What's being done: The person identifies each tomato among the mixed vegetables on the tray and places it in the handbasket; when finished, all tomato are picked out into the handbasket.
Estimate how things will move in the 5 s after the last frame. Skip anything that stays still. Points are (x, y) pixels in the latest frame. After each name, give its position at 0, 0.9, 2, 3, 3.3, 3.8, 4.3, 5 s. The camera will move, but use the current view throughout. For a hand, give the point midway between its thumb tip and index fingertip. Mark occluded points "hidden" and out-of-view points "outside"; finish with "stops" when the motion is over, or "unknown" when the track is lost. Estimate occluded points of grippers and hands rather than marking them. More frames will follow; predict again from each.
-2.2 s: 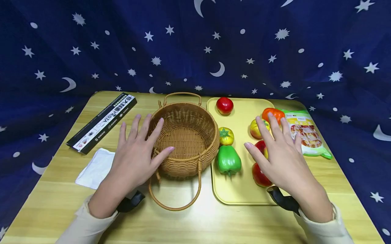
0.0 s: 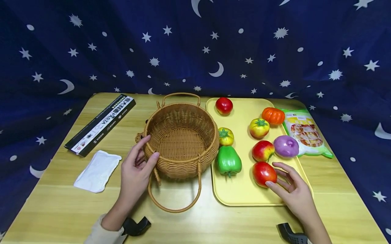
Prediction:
orange-red oval tomato: (265, 174) (265, 174) (262, 164) (237, 136) (219, 127) (200, 123) (185, 126) (178, 133)
right hand: (278, 175) (276, 177) (275, 166) (248, 134) (229, 125) (207, 120) (188, 124) (179, 129)

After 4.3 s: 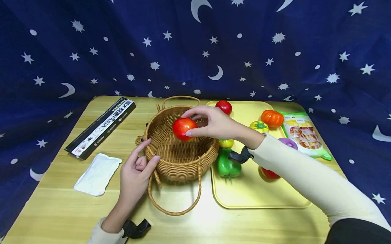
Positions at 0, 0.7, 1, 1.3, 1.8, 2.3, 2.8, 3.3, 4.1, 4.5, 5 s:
orange-red oval tomato: (185, 129) (177, 136) (178, 154) stops
red tomato with yellow patch: (269, 172) (269, 172) (269, 172) (269, 172) (269, 172) (269, 172) (269, 172) (278, 168) (276, 168) (276, 166) (271, 153)
right hand: (188, 126) (178, 132) (186, 129) (201, 128) (252, 140) (289, 156) (293, 168) (284, 170) (282, 169) (284, 167) (279, 153)

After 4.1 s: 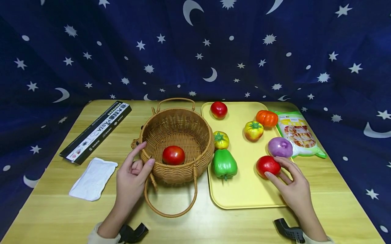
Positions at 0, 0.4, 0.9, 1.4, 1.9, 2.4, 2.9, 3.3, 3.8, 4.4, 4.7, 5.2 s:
red tomato with yellow patch: (268, 167) (268, 165) (262, 152) (250, 135) (226, 128) (196, 124) (177, 122) (168, 125) (163, 131) (162, 143) stops
right hand: (277, 168) (278, 166) (273, 153) (260, 135) (234, 126) (201, 122) (179, 120) (168, 122) (162, 128) (166, 123) (189, 110) (260, 103)

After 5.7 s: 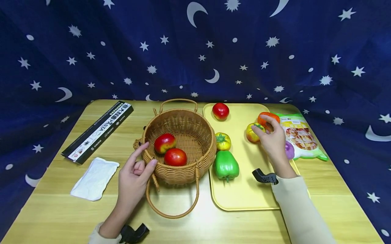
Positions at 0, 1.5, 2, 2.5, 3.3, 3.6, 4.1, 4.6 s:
yellow tomato with green stem: (255, 133) (253, 133) (253, 131) (252, 125) (234, 105) (222, 105) (203, 103) (184, 112)
right hand: (262, 121) (257, 128) (257, 126) (256, 120) (238, 102) (226, 101) (205, 100) (185, 108)

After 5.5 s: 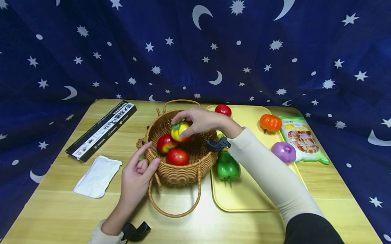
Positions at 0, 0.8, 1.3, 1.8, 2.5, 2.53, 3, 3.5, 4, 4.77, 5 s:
yellow tomato with green stem: (181, 132) (186, 139) stops
yellow tomato with green stem: (225, 142) (225, 142) (225, 142) (225, 142) (226, 143) (225, 143) (226, 142) (227, 141) (228, 139) (234, 136) (235, 134)
right hand: (179, 131) (207, 114) (237, 127) (234, 137) (231, 140) (231, 140) (232, 140) (234, 139) (236, 137) (243, 133) (243, 132)

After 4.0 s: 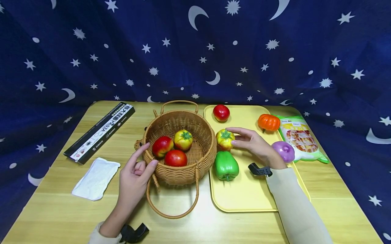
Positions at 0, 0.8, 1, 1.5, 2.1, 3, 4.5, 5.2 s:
yellow tomato with green stem: (225, 139) (231, 136) (231, 135) (232, 131) (211, 118) (174, 122) (172, 126) (172, 126)
right hand: (234, 137) (240, 134) (241, 133) (242, 128) (219, 115) (175, 119) (206, 99) (232, 105)

